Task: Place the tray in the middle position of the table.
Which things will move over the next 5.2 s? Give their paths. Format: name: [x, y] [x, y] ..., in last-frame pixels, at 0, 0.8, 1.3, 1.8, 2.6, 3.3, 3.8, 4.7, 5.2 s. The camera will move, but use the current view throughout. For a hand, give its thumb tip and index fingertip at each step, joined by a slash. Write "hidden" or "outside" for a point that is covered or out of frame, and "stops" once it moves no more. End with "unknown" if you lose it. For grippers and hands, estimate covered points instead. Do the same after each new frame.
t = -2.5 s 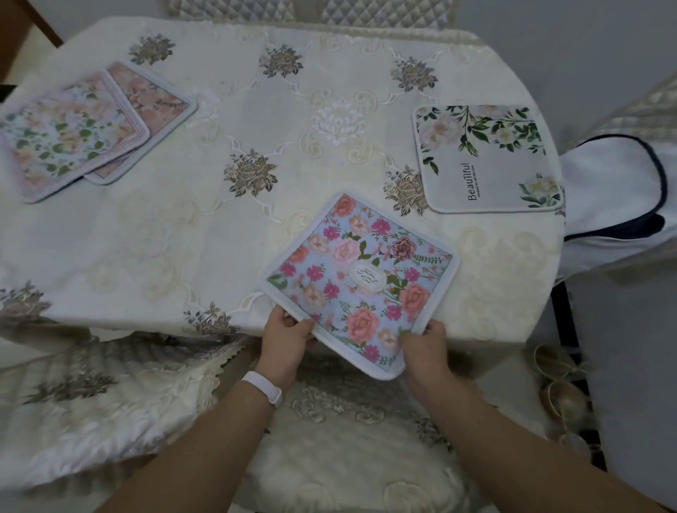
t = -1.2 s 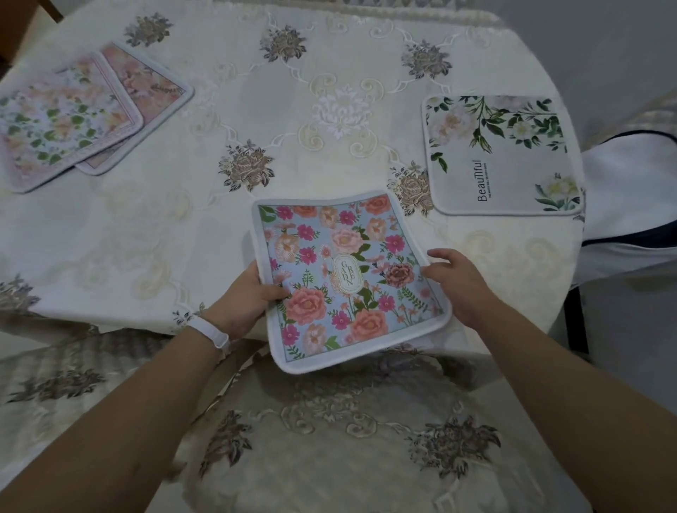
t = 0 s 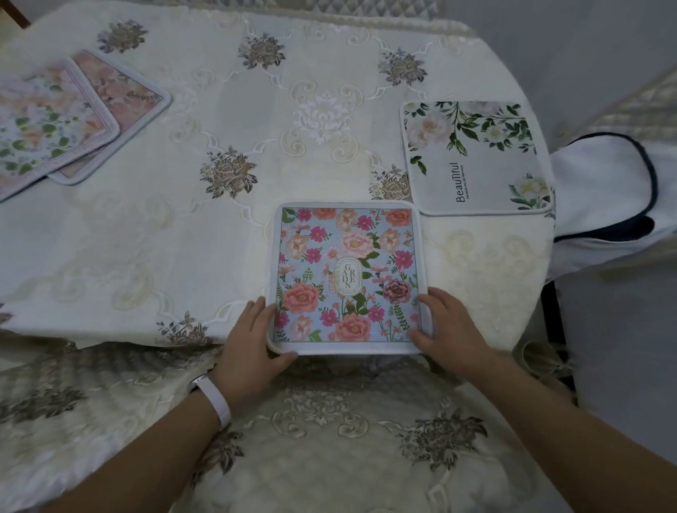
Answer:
blue tray with pink roses: [347, 276] [346, 267] [345, 267] [338, 252] stops
left hand: [297, 353]/[271, 303] [286, 344]/[272, 303] [288, 340]/[272, 302] [54, 475]/[28, 436] outside outside outside outside outside
right hand: [409, 329]/[420, 295] [399, 347]/[412, 300] [405, 323]/[415, 294] [227, 361]/[216, 316] outside outside outside outside outside

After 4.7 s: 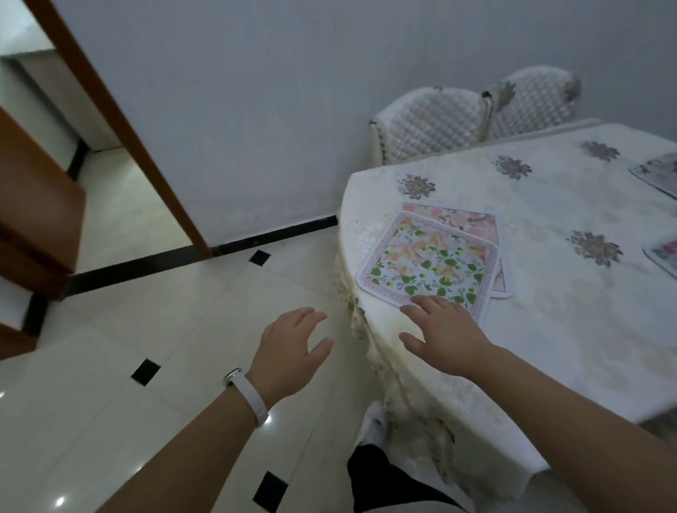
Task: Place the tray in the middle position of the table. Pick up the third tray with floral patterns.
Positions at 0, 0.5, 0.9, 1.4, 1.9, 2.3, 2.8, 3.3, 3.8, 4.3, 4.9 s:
tray with peach flowers and green leaves: [431, 267] [431, 267] [428, 270] [425, 274] [425, 269] [433, 267] [478, 294] [621, 395] outside outside outside
left hand: [329, 337]/[322, 315] [385, 257]/[379, 255] [390, 251]/[388, 248] [395, 243]/[389, 234] [388, 234]/[389, 232] [396, 225]/[399, 222] [445, 237]/[450, 234] [580, 320]/[580, 315] outside outside outside
right hand: [400, 333]/[401, 306] [450, 277]/[452, 268] [467, 287]/[474, 282] [473, 283]/[489, 281] [471, 281]/[474, 278] [473, 285]/[476, 283] [512, 332]/[518, 330] outside outside outside outside

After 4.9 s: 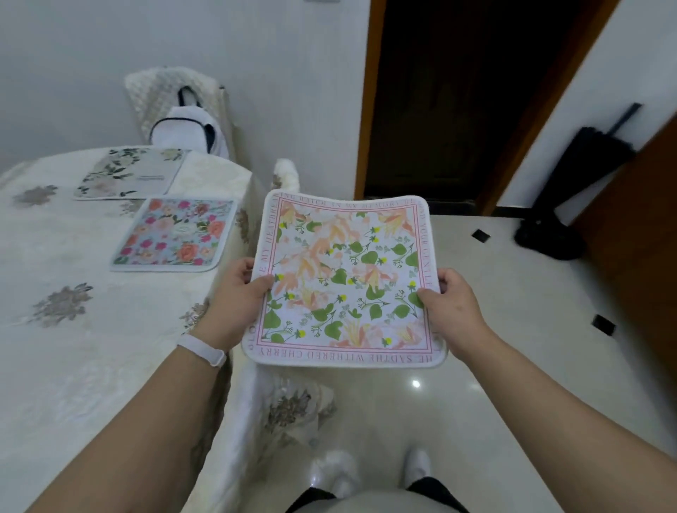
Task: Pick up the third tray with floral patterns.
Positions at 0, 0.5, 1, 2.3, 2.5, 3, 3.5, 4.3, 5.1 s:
tray with peach flowers and green leaves: [343, 279] [270, 276] [161, 372] [118, 406] stops
left hand: [270, 276]/[269, 271] [227, 278]/[222, 279] [104, 433]/[98, 437] [47, 464]/[36, 465] [54, 467]/[35, 467] [94, 467]/[63, 472] [146, 461]/[101, 474] [146, 461]/[117, 465] [151, 462]/[123, 464]
right hand: [422, 290]/[422, 278] [351, 231]/[348, 223] [227, 276]/[219, 267] [127, 325]/[119, 325] [134, 327]/[126, 325] [160, 334]/[148, 319] [184, 346]/[159, 338] stops

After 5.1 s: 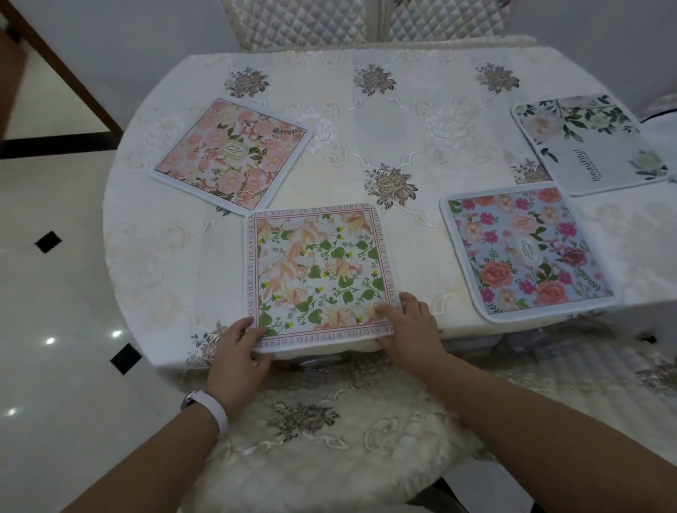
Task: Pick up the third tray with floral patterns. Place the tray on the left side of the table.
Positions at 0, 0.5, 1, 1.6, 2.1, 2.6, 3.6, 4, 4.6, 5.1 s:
tray with peach flowers and green leaves: [319, 275] [319, 274] [306, 253] stops
left hand: [269, 358]/[265, 333] [273, 361]/[255, 334] outside outside outside outside outside outside [86, 13]/[123, 17] [157, 28]/[185, 40]
right hand: [378, 337]/[379, 306] [368, 321]/[376, 290] [100, 370]/[116, 326] outside outside outside outside outside [111, 54]/[145, 59] [130, 71]/[155, 87]

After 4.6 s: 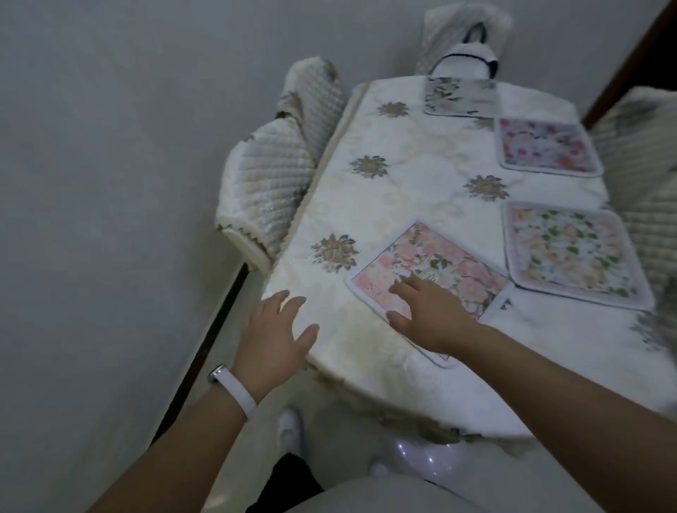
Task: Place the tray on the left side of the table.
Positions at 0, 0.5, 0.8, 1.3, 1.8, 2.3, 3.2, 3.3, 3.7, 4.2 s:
pink floral tray: [434, 280] [434, 280] [434, 280] [429, 281] [428, 283] [426, 283] [276, 196] [247, 186] [198, 165] [231, 134]
left hand: [316, 325]/[303, 298] [336, 269]/[343, 256] [357, 265]/[362, 254] [377, 260]/[372, 248] [377, 258]/[376, 251] [373, 257]/[378, 253] [208, 188]/[208, 177] [178, 180]/[178, 171] [127, 163]/[127, 154] [169, 126]/[166, 114]
right hand: [388, 312]/[389, 287] [411, 301]/[429, 287] [442, 328]/[466, 323] [461, 334]/[484, 333] [467, 313]/[486, 316] [467, 323]/[472, 317] [314, 222]/[318, 212] [283, 210]/[286, 201] [222, 177]/[226, 170] [256, 150]/[261, 143]

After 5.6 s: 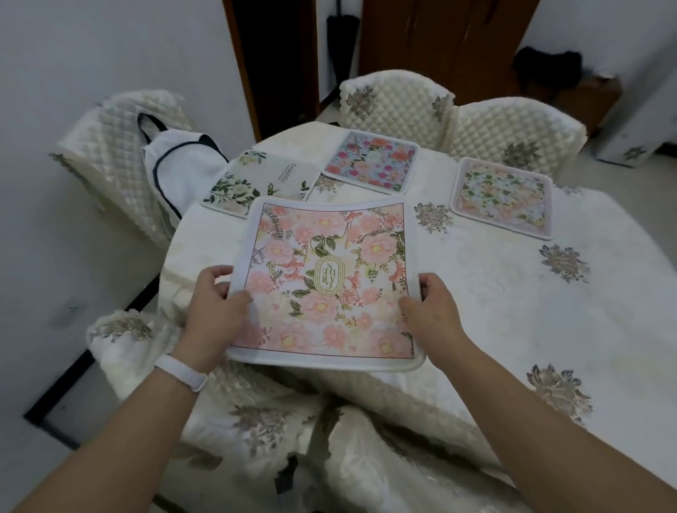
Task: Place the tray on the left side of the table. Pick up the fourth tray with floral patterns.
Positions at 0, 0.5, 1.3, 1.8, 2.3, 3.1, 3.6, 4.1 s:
pink floral tray: [328, 278] [318, 274] [269, 262] [282, 278] [290, 287] stops
left hand: [245, 291]/[235, 272] [230, 277]/[220, 257] [210, 257]/[211, 243] [232, 274]/[234, 261] [235, 283]/[236, 272] [223, 324]/[232, 296] [225, 327]/[235, 292] [228, 324]/[237, 291]
right hand: [407, 297]/[406, 284] [396, 299]/[398, 286] [320, 293]/[325, 282] [326, 311]/[330, 302] [337, 323]/[351, 313] [297, 362]/[333, 330] [302, 361]/[335, 326] [304, 360]/[333, 325]

